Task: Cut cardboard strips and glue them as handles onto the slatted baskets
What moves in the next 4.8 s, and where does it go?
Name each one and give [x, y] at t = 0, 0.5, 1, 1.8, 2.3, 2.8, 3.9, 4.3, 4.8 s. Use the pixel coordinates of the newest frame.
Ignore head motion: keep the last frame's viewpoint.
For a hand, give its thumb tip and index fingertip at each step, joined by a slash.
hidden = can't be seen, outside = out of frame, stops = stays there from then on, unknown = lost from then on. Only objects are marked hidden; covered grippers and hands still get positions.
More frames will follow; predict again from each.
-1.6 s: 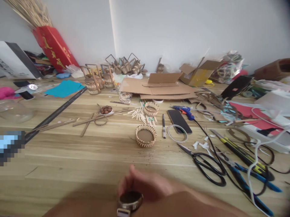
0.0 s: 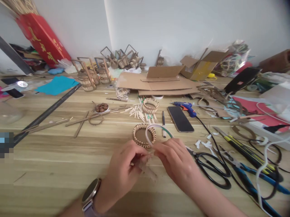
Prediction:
thin white tape roll: [159, 136] [181, 142] [168, 176] [166, 173] [166, 172] [167, 173] [166, 168] [170, 164] [165, 163]
narrow cardboard strip: [149, 171] [145, 172] [152, 163] [152, 166] [155, 167] [154, 170] [152, 167] [152, 165] [152, 162]
left hand: [146, 154]/[146, 160] [154, 170]/[152, 169] [152, 159]/[147, 172] [152, 156]/[144, 178] [155, 164]/[150, 178] [157, 175]/[155, 179] [152, 169]/[149, 178] [149, 167]/[147, 178] [150, 164]/[151, 169]
right hand: [158, 151]/[152, 150] [186, 136]/[185, 138] [160, 168]/[162, 174] [160, 167]/[162, 174] [161, 169]/[163, 176] [163, 171]/[163, 177] [160, 165]/[160, 172] [163, 161]/[156, 156] [162, 163]/[160, 171]

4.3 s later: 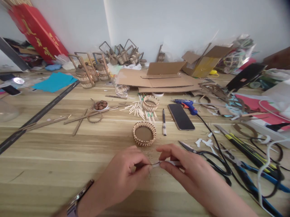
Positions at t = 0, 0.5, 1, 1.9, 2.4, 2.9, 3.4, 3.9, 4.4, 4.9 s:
thin white tape roll: [170, 163] [165, 162] [156, 157] [160, 148] [181, 118] [165, 125] stops
narrow cardboard strip: [152, 165] [152, 161] [149, 155] [135, 162] [131, 142] [143, 152] [146, 156] [148, 158] [146, 156] [149, 153]
cardboard strip offcut: hidden hidden hidden hidden hidden hidden hidden hidden [172, 136] [244, 145]
left hand: [149, 166]/[146, 177] [150, 163]/[151, 168] [145, 157]/[148, 166] [140, 158]/[145, 164] [128, 136]/[125, 140] [143, 146]/[134, 147] [148, 159]/[149, 157] [146, 159]/[145, 170] [144, 150]/[145, 158] [149, 152]/[147, 139]
right hand: [163, 160]/[156, 155] [162, 162]/[160, 171] [162, 159]/[148, 154] [161, 163]/[152, 157] [184, 130]/[182, 130] [151, 151]/[149, 149] [155, 155]/[153, 161] [152, 157]/[153, 165] [164, 155]/[159, 162] [172, 136]/[168, 133]

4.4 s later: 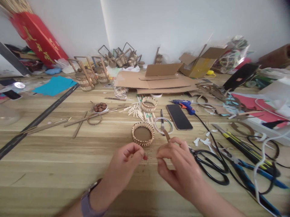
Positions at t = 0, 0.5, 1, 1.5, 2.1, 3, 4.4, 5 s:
narrow cardboard strip: [145, 156] [147, 153] [149, 155] [149, 158] [148, 158] [146, 159] [148, 161] [148, 161]
cardboard strip offcut: [167, 135] [237, 143] stops
left hand: [143, 150]/[144, 158] [148, 152]/[145, 139] [148, 154]/[147, 161] [146, 156]/[148, 167] [146, 157]/[148, 163] [145, 159]/[143, 162] [145, 160]/[145, 168] [143, 160]/[144, 168]
right hand: [162, 154]/[157, 161] [170, 136]/[166, 133] [156, 148]/[160, 160] [152, 155]/[154, 166] [153, 157]/[156, 165] [153, 158]/[148, 161] [150, 158]/[148, 163] [151, 158]/[148, 164]

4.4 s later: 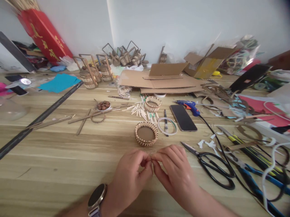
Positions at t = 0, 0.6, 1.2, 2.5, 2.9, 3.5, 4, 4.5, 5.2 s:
narrow cardboard strip: [151, 162] [151, 161] [153, 162] [147, 146] [148, 148] [158, 142] [156, 141] [157, 140] [158, 139]
left hand: [148, 160]/[148, 168] [146, 160]/[147, 168] [149, 165]/[149, 171] [141, 145]/[140, 151] [147, 147]/[141, 157] [153, 147]/[153, 137] [156, 144]/[153, 140] [154, 142]/[153, 145] [154, 143]/[154, 146]
right hand: [154, 158]/[151, 163] [155, 158]/[152, 164] [159, 157]/[158, 166] [174, 139]/[177, 133] [160, 153]/[152, 153] [164, 140]/[164, 144] [162, 141]/[162, 144] [161, 140]/[160, 143] [161, 137]/[159, 138]

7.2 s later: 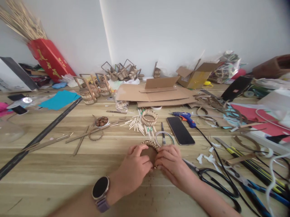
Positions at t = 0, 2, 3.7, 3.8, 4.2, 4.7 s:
round slatted basket with cardboard base: [150, 154] [104, 135] stops
thin white tape roll: [164, 139] [164, 139] [163, 140] [164, 140] [137, 130] [124, 132]
left hand: [152, 166]/[149, 171] [114, 193]/[113, 185] unknown
right hand: [158, 163]/[155, 168] [162, 164]/[153, 162] [165, 152]/[166, 149] [164, 151]/[164, 149] [139, 141]/[140, 141] outside/[161, 189]

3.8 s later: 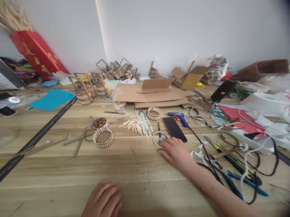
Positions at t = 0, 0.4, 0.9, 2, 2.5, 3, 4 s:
thin white tape roll: [161, 139] [136, 131] [124, 133] stops
large flattened cardboard box with raised flap: [151, 93] [151, 93] [151, 93] [151, 93] [151, 93] [151, 93] [153, 86]
flat brown cardboard sheet: [160, 104] [160, 104] [160, 104] [160, 104] [160, 104] [162, 101] [166, 101]
right hand: [160, 150]/[160, 148] [138, 141]/[138, 141] outside/[158, 184] [174, 138]/[170, 137] [164, 108]/[164, 103] [168, 106]/[168, 101] [176, 102]/[177, 102]

